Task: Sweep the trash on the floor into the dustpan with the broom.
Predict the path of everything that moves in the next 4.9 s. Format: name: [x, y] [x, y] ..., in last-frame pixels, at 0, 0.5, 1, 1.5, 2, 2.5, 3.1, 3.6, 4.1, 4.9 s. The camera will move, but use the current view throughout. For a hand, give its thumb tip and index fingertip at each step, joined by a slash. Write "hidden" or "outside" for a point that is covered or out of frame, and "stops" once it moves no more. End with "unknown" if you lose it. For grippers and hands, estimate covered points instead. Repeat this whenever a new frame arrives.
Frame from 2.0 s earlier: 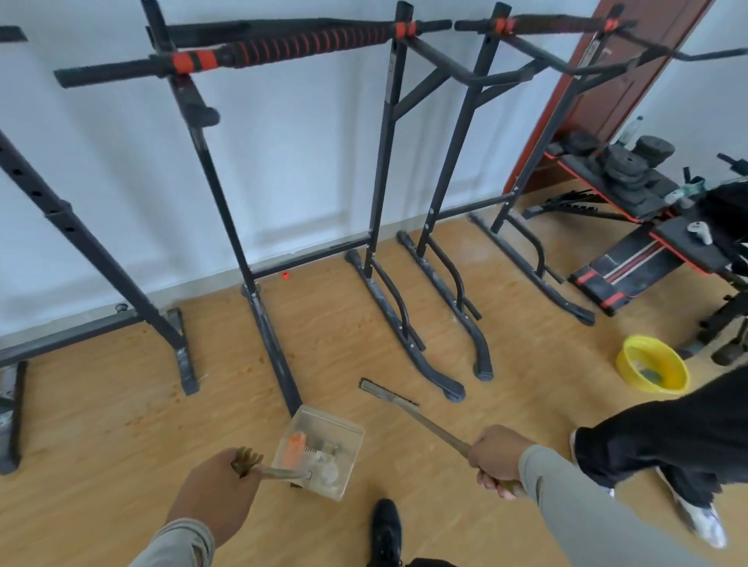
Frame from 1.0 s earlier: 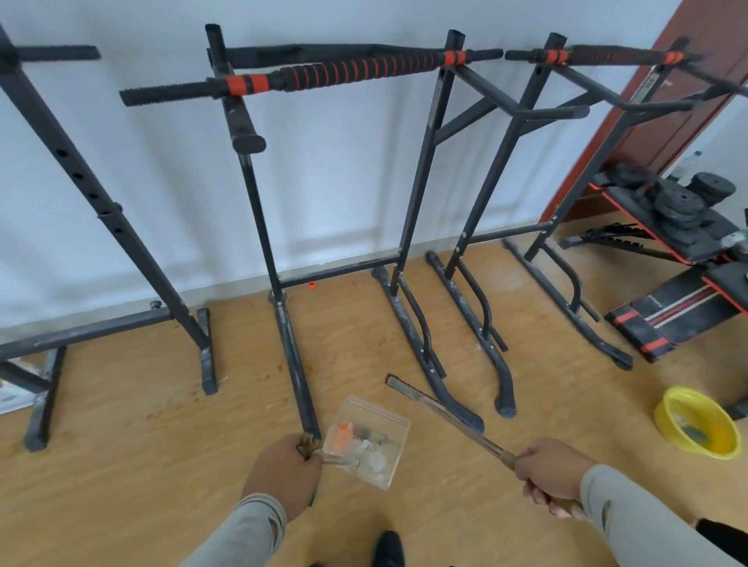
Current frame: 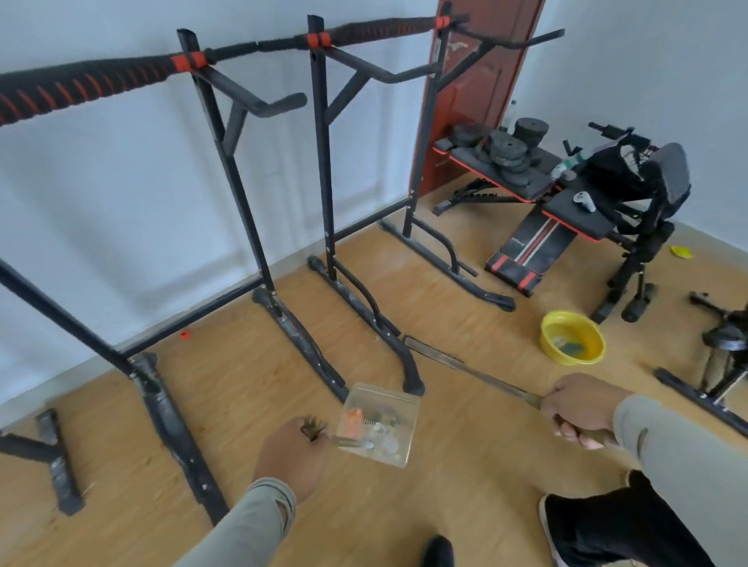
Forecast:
long-handled broom: [482, 375] [522, 263] [499, 210] [479, 188] [447, 201] [463, 187] [457, 216] [428, 206] [468, 215] hidden
clear plastic dustpan with long handle: [376, 428] [473, 307] [474, 231] [467, 202] [458, 214] [456, 214] [455, 212] [466, 213] [478, 216] [483, 221]
left hand: [324, 428]/[315, 429] [442, 312]/[443, 319] [458, 235]/[455, 239] [460, 213]/[465, 214] [460, 222]/[459, 223] [459, 214]/[451, 220] [461, 215]/[461, 219] [474, 220]/[472, 218] [484, 221]/[479, 225] [484, 229]/[478, 234]
right hand: [553, 418]/[551, 427] [578, 283]/[584, 286] [549, 217]/[543, 223] [506, 193]/[505, 197] [472, 207]/[469, 212] [497, 181]/[488, 182] [496, 212]/[488, 215] [457, 206]/[455, 212] [511, 189]/[494, 199] unknown

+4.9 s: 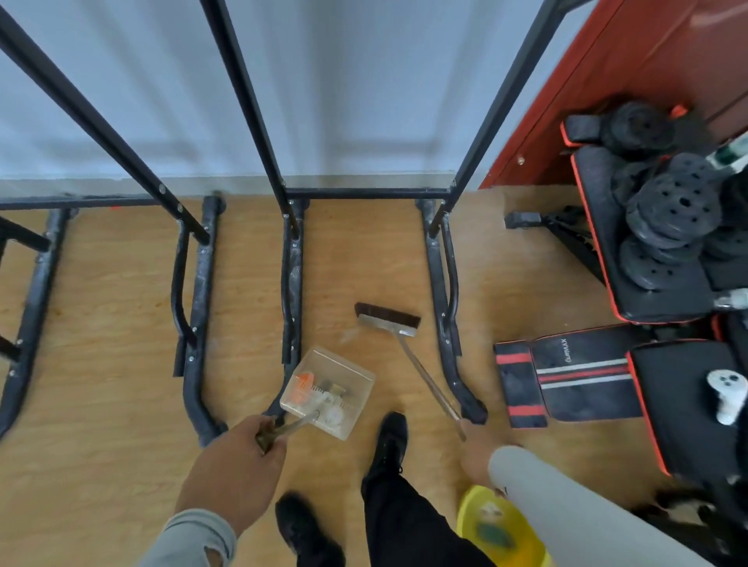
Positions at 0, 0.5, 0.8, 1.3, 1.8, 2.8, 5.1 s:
long-handled broom: hidden hidden hidden [369, 384] [407, 369] [416, 416] outside
clear plastic dustpan with long handle: [326, 395] [291, 464] [270, 479] [244, 498] [295, 482] [343, 436] outside
left hand: [280, 426]/[275, 421] [226, 491]/[223, 478] [205, 509]/[204, 504] [193, 533]/[192, 527] [252, 517]/[250, 511] [320, 432]/[313, 434] outside

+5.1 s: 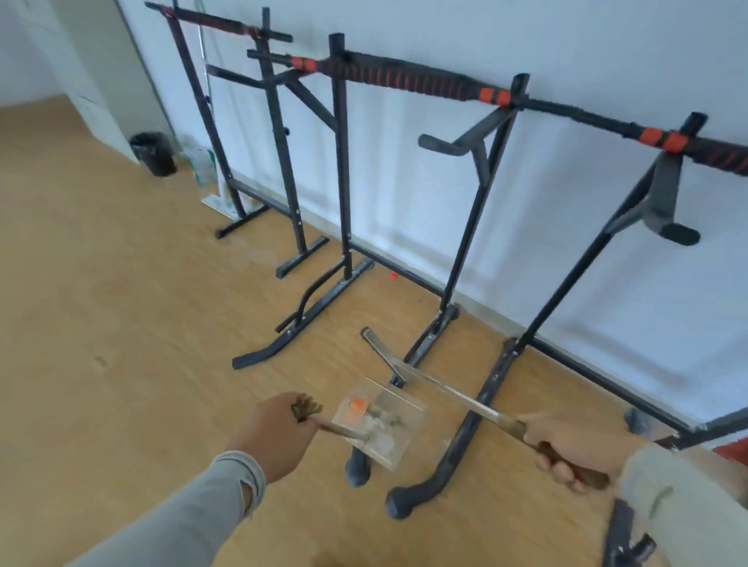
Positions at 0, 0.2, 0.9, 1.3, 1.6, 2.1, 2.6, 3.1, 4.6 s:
long-handled broom: [446, 390] [359, 361] [225, 255] [176, 230] [108, 226] [15, 224] [47, 195] [74, 180] [89, 143]
clear plastic dustpan with long handle: [378, 426] [289, 397] [162, 284] [122, 258] [51, 259] outside outside [9, 188] [30, 131]
left hand: [317, 411]/[313, 411] [235, 393]/[231, 398] [115, 300]/[116, 304] [74, 273]/[74, 280] [8, 274]/[8, 277] outside outside outside outside
right hand: [552, 446]/[538, 448] [414, 402]/[404, 403] [266, 268]/[260, 274] [216, 237]/[212, 241] [151, 231]/[147, 235] [60, 227]/[58, 230] [80, 202]/[78, 203] [93, 189]/[90, 189] [98, 153]/[93, 148]

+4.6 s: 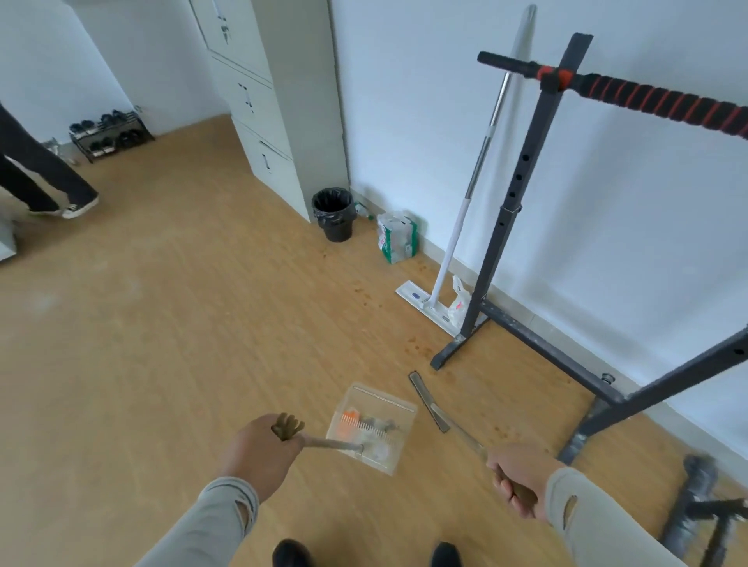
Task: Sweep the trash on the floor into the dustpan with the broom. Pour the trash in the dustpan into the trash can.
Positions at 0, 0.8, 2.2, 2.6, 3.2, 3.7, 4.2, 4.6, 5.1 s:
long-handled broom: [460, 431] [256, 341] [200, 209] [189, 196] [222, 176] [230, 164] [219, 120] [231, 120] [240, 122]
clear plastic dustpan with long handle: [370, 431] [160, 353] [142, 212] [134, 194] [174, 160] [186, 136] [185, 98] [197, 79] [217, 83]
left hand: [307, 429]/[297, 434] [120, 363]/[121, 367] [109, 212]/[110, 212] [107, 193]/[106, 195] [150, 155]/[147, 157] [164, 124]/[162, 126] [171, 83]/[169, 83] [185, 63]/[183, 63] [207, 72]/[207, 74]
right hand: [497, 476]/[499, 476] [289, 363]/[287, 360] [210, 223]/[210, 221] [197, 208]/[198, 208] [225, 188]/[225, 188] [231, 171]/[231, 176] [212, 126]/[217, 135] [224, 134]/[219, 140] [231, 139]/[226, 140]

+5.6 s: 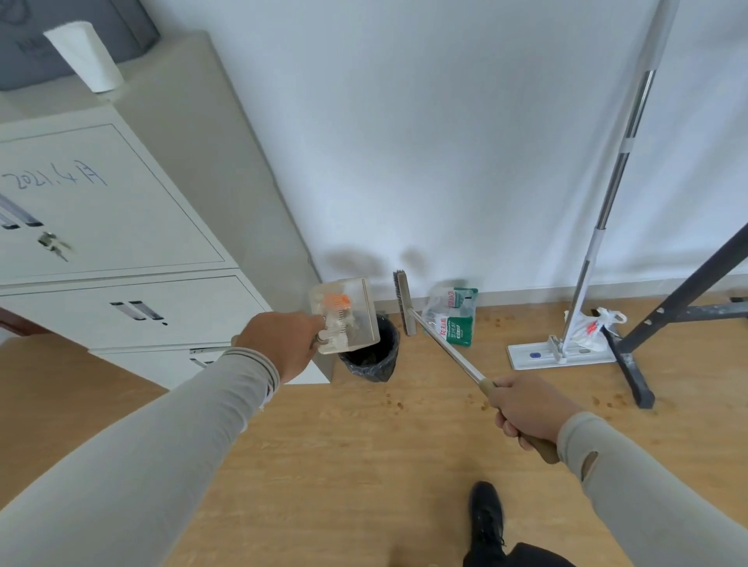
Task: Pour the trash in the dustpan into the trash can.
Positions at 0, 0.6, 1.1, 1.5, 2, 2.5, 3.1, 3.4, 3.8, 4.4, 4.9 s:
long-handled broom: [453, 353] [449, 335] [424, 354] [412, 357] [405, 364] [404, 368] [400, 365] [402, 366] stops
clear plastic dustpan with long handle: [344, 316] [363, 306] [342, 319] [328, 321] [331, 326] [327, 329] [325, 326] [324, 326] [329, 332] [340, 330] [341, 329]
left hand: [321, 331]/[315, 331] [332, 334]/[342, 328] [312, 344]/[328, 339] [300, 343]/[316, 340] [287, 364]/[306, 367] [286, 367]/[306, 368] [286, 363]/[305, 363] [291, 359]/[308, 360] [299, 376]/[313, 375] [320, 372]/[320, 367] [333, 401]/[329, 377]
right hand: [496, 396]/[483, 404] [479, 369]/[472, 384] [452, 399]/[445, 409] [442, 405]/[434, 412] [438, 418]/[430, 425] [437, 420]/[429, 426] [433, 411]/[424, 408] [433, 411]/[429, 402] [424, 414]/[417, 420] [424, 426]/[421, 427] [427, 424]/[415, 428]

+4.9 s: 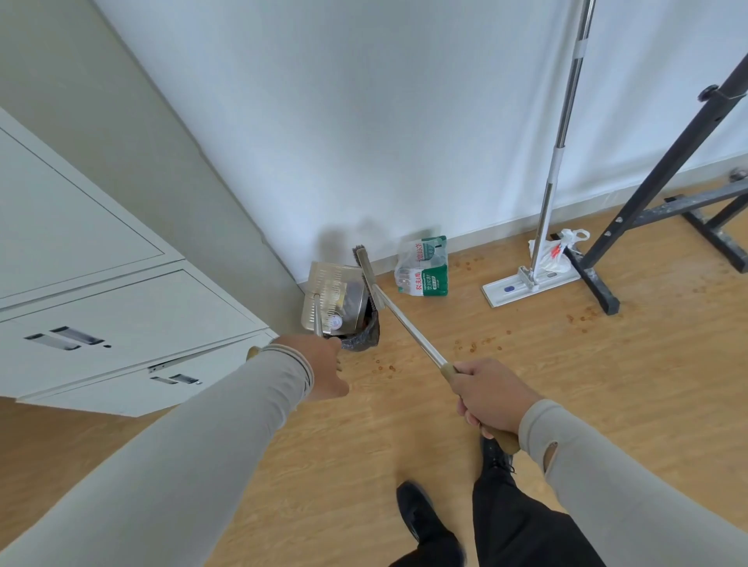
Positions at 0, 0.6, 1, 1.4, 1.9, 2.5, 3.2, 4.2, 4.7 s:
long-handled broom: [414, 331] [406, 332] [429, 318] [454, 312] [458, 317] [458, 321] [463, 312] [459, 307] [462, 301]
clear plastic dustpan with long handle: [333, 300] [319, 303] [336, 293] [353, 285] [361, 288] [354, 284] [362, 274] stops
left hand: [344, 382]/[331, 357] [314, 393]/[314, 388] [326, 389]/[327, 387] [342, 399]/[342, 395] [329, 392]/[334, 393] [339, 394]/[344, 395] [344, 390]/[346, 390] stops
right hand: [458, 380]/[443, 388] [454, 379]/[445, 397] [482, 369]/[476, 382] [505, 363]/[493, 376] [503, 363]/[493, 379] [508, 377]/[505, 390] [501, 361]/[495, 383] [500, 357]/[495, 373] [507, 356]/[503, 371]

